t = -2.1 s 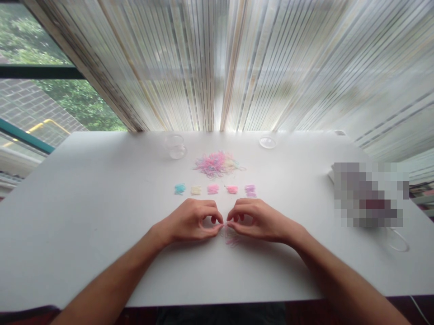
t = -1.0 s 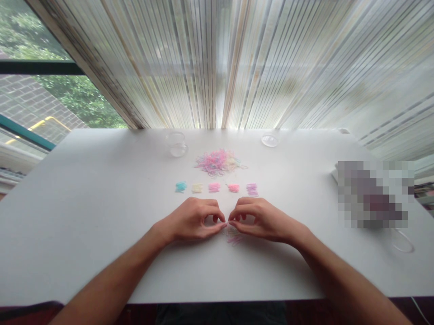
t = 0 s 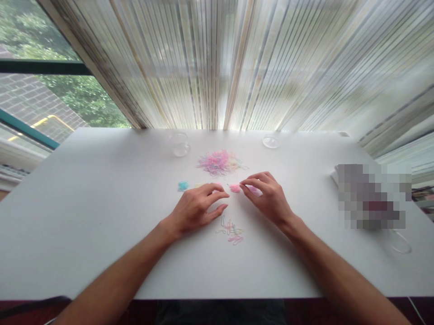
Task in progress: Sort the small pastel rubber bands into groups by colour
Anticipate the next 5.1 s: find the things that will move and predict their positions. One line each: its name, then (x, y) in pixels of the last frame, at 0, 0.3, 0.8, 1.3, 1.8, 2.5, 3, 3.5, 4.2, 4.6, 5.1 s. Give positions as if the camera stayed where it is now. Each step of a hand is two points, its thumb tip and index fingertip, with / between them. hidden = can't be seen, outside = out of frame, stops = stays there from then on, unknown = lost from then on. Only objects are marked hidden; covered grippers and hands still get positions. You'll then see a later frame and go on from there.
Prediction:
pink rubber band: (239, 185) (245, 180) (246, 181) (241, 191) (235, 195) (233, 195) (236, 196) (237, 195) (238, 201) (237, 203) (239, 200)
left hand: (223, 204)/(227, 198) (232, 205)/(239, 190) (231, 209)/(239, 193) (231, 211)/(235, 200) (227, 193)/(231, 190) (226, 190)/(231, 192) (228, 195)/(231, 196) (229, 195)/(233, 196) (230, 193)/(231, 194) (230, 194)/(231, 195) (235, 201)/(234, 196)
right hand: (242, 186)/(240, 187) (248, 180)/(245, 182) (249, 180)/(247, 183) (245, 190)/(244, 193) (241, 196)/(241, 200) (241, 202)/(235, 199) (243, 199)/(243, 198) (243, 198)/(242, 198) (248, 200)/(247, 205) (245, 204)/(245, 207) (244, 198)/(242, 202)

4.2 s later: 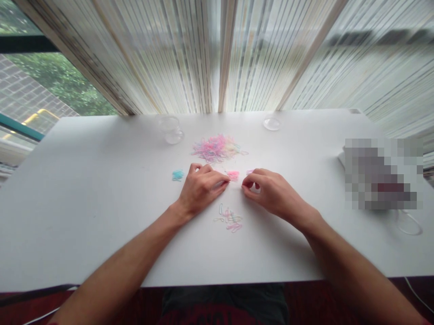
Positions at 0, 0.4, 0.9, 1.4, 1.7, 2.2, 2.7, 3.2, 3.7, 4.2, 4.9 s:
pink rubber band: (237, 188) (236, 190) (237, 186) (230, 187) (229, 189) (214, 180) (213, 177) (213, 178) hidden hidden hidden
left hand: (227, 180)/(229, 181) (227, 180)/(229, 182) (233, 188)/(232, 182) (226, 188)/(229, 188) (225, 191)/(229, 190) (210, 181)/(212, 182) (208, 179)/(210, 179) (209, 179)/(211, 178) (215, 202)/(223, 203) (220, 213)/(222, 216) (217, 213)/(221, 213)
right hand: (247, 186)/(246, 191) (244, 190)/(244, 193) (243, 184)/(240, 188) (240, 188)/(236, 188) (236, 191)/(230, 185) (237, 190)/(233, 192) (237, 191)/(232, 193) (236, 191)/(233, 193) (240, 204)/(236, 206) (237, 219)/(241, 218) (242, 217)/(241, 217)

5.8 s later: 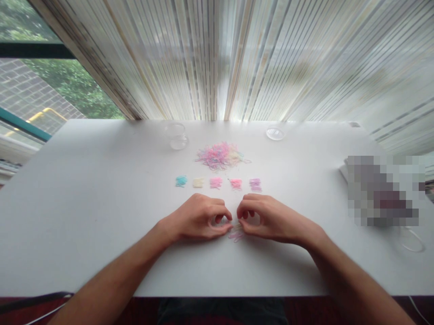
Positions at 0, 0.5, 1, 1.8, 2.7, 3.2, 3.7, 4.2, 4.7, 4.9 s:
light blue rubber band: (235, 223) (238, 219) (232, 208) (204, 183) (180, 180) hidden hidden hidden hidden hidden
left hand: (228, 224)/(228, 223) (230, 222)/(231, 217) (226, 208)/(228, 210) (200, 186)/(201, 186) (175, 181)/(173, 180) (219, 202)/(221, 204) (217, 221)/(224, 221) (217, 216)/(227, 216) (219, 215)/(225, 217) (220, 215)/(225, 217)
right hand: (245, 223)/(244, 225) (242, 219)/(242, 220) (240, 209)/(239, 212) (242, 203)/(240, 206) (243, 207)/(238, 210) (246, 208)/(243, 211) (240, 226)/(240, 229) (240, 224)/(239, 228) (240, 223)/(240, 226) (241, 218)/(239, 222)

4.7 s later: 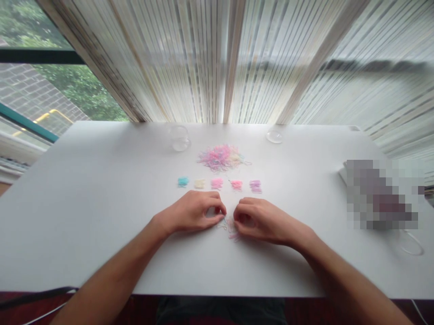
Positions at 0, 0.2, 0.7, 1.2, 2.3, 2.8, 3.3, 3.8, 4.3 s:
light blue rubber band: (224, 218) (225, 219) (239, 200) (222, 168) (179, 191) (180, 189) (180, 189) (182, 187) hidden
left hand: (219, 216)/(225, 218) (221, 215)/(225, 218) (233, 202)/(236, 205) (221, 172)/(219, 170) (176, 190)/(176, 188) (178, 188)/(176, 186) (178, 189)/(174, 187) (181, 187)/(175, 186) (184, 189)/(186, 175)
right hand: (239, 224)/(239, 227) (240, 219)/(238, 223) (249, 198)/(248, 205) (239, 199)/(240, 206) (235, 202)/(235, 209) stops

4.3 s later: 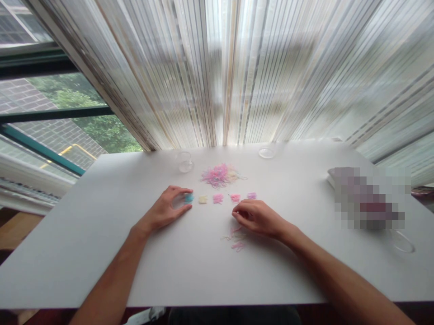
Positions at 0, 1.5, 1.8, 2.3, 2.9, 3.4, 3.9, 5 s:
pale yellow rubber band: hidden hidden hidden hidden (226, 238) (226, 232) (230, 228) (229, 225)
left hand: (190, 205)/(191, 192) (231, 220)/(234, 223) (230, 221)/(233, 224) (252, 198)/(251, 201) (217, 240)/(220, 237) (220, 230)/(223, 232) (222, 229)/(228, 229) (221, 228)/(227, 228)
right hand: (236, 214)/(237, 221) (253, 231)/(245, 231) (246, 228)/(243, 231) (252, 226)/(251, 231) (244, 231)/(242, 234) (238, 229)/(234, 229) stops

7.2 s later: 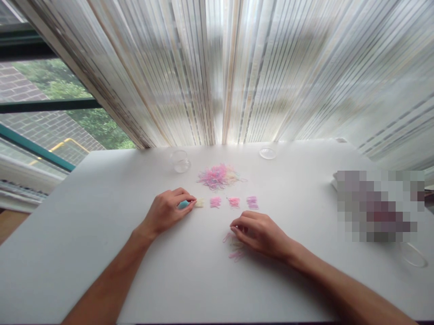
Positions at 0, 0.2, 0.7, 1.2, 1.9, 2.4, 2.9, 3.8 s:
left hand: (193, 201)/(194, 202) (193, 202)/(194, 204) (192, 203)/(194, 204) (191, 204)/(195, 204) (224, 245)/(223, 239) (221, 236)/(222, 237) (220, 234)/(223, 237) (221, 232)/(224, 234)
right hand: (235, 228)/(233, 232) (235, 227)/(233, 232) (235, 229)/(233, 233) (235, 229)/(233, 234) (239, 236)/(237, 239) (238, 235)/(238, 239) (234, 235)/(231, 232) (234, 233)/(233, 236)

